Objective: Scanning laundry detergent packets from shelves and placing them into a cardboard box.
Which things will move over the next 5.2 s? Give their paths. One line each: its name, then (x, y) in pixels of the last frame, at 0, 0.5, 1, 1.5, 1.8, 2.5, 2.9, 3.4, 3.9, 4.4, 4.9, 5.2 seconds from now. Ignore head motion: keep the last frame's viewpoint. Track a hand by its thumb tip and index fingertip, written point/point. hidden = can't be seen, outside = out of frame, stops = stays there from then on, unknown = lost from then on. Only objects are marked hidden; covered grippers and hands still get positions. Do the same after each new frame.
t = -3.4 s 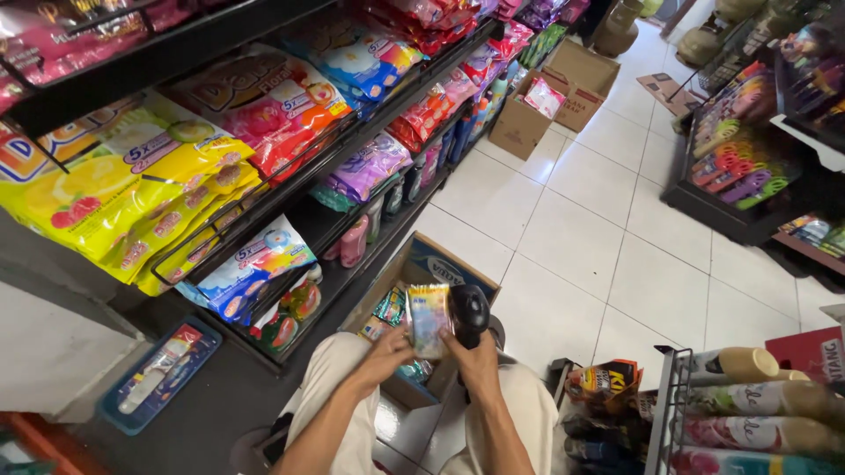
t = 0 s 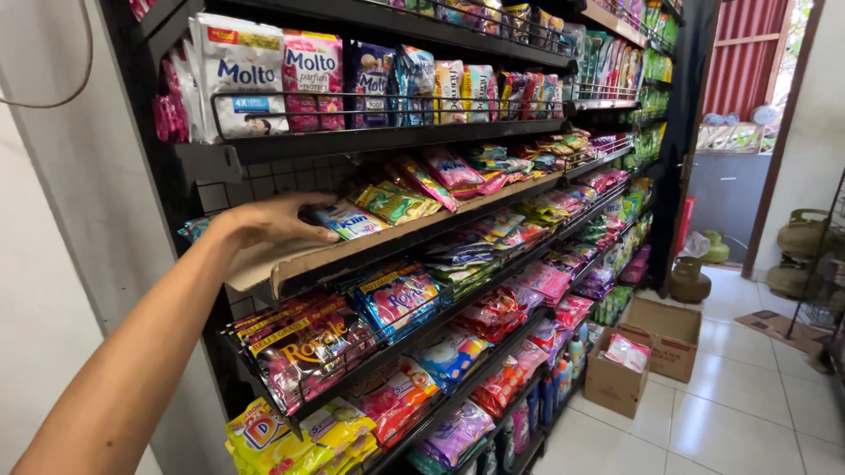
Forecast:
yellow and blue Klin detergent packet: (349, 219) (365, 222) hidden hidden hidden hidden hidden hidden hidden hidden hidden hidden

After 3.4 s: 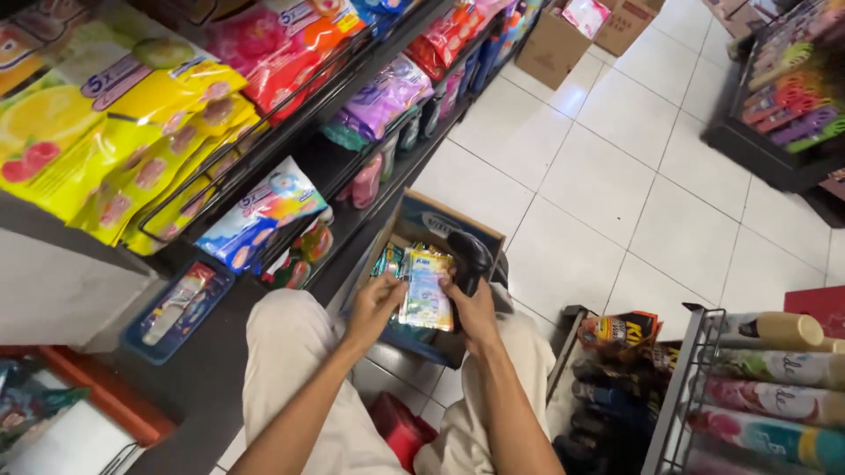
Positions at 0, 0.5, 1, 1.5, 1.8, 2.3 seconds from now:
black handheld barcode scanner: (469, 261) (440, 278) (402, 314) stops
yellow and blue Klin detergent packet: (426, 290) (372, 261) (364, 260) (368, 260) stops
left hand: (403, 291)/(403, 292) (363, 270)/(376, 264) (354, 267)/(364, 259) (358, 269)/(371, 261) (356, 268)/(374, 262) (339, 266)/(371, 257)
right hand: (443, 283)/(448, 278) (427, 304)/(430, 292) (395, 339)/(406, 334) (397, 341)/(406, 333) (400, 342)/(410, 333) (402, 341)/(408, 325)

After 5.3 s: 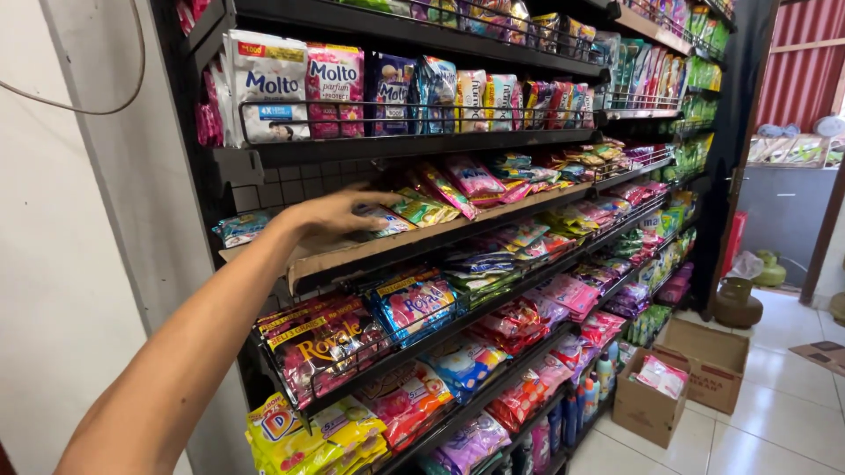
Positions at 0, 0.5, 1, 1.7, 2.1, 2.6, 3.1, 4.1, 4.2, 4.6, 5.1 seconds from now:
left hand: (383, 230)/(393, 190) (384, 245)/(407, 229) (364, 258)/(386, 228) outside outside outside outside outside outside outside outside

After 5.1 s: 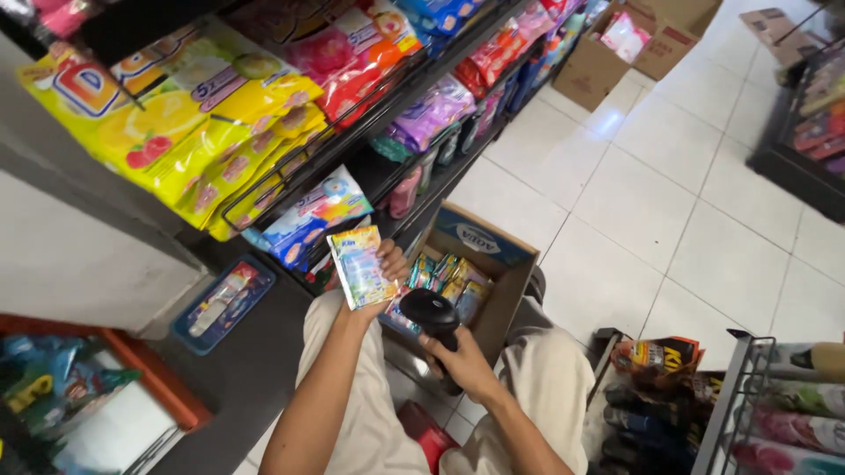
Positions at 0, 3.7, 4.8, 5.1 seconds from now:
black handheld barcode scanner: (432, 315) hidden (588, 307) (592, 321)
left hand: (375, 242)/(376, 259) outside (441, 329)/(435, 312) (450, 315)/(444, 309)

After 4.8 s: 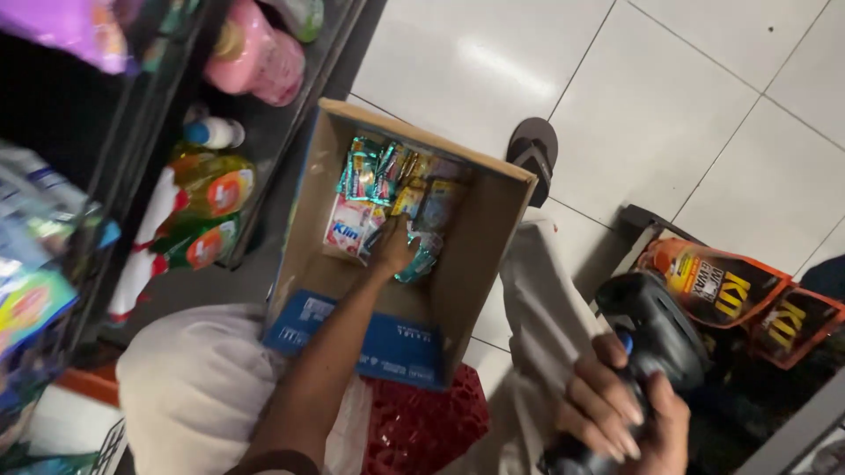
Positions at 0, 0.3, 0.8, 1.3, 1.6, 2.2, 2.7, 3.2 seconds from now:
black handheld barcode scanner: (643, 354) (646, 350) (603, 318) (468, 322) (462, 344) (336, 373) (303, 412) (417, 331)
yellow and blue Klin detergent packet: (408, 202) (409, 197) (427, 219) (380, 364) (378, 365) (230, 261) (227, 284) (252, 284)
left hand: (418, 238)/(408, 216) (428, 219)/(418, 212) (417, 233)/(417, 227) (347, 364)/(363, 338) (343, 385)/(364, 357) (196, 313)/(224, 279) (183, 332)/(216, 303) (190, 288)/(259, 274)
right hand: (670, 379)/(625, 362) (672, 381)/(631, 364) (599, 324)/(573, 311) (414, 361)/(431, 328) (415, 357)/(424, 332) (329, 418)/(351, 385) (297, 458)/(317, 419) (385, 358)/(402, 346)

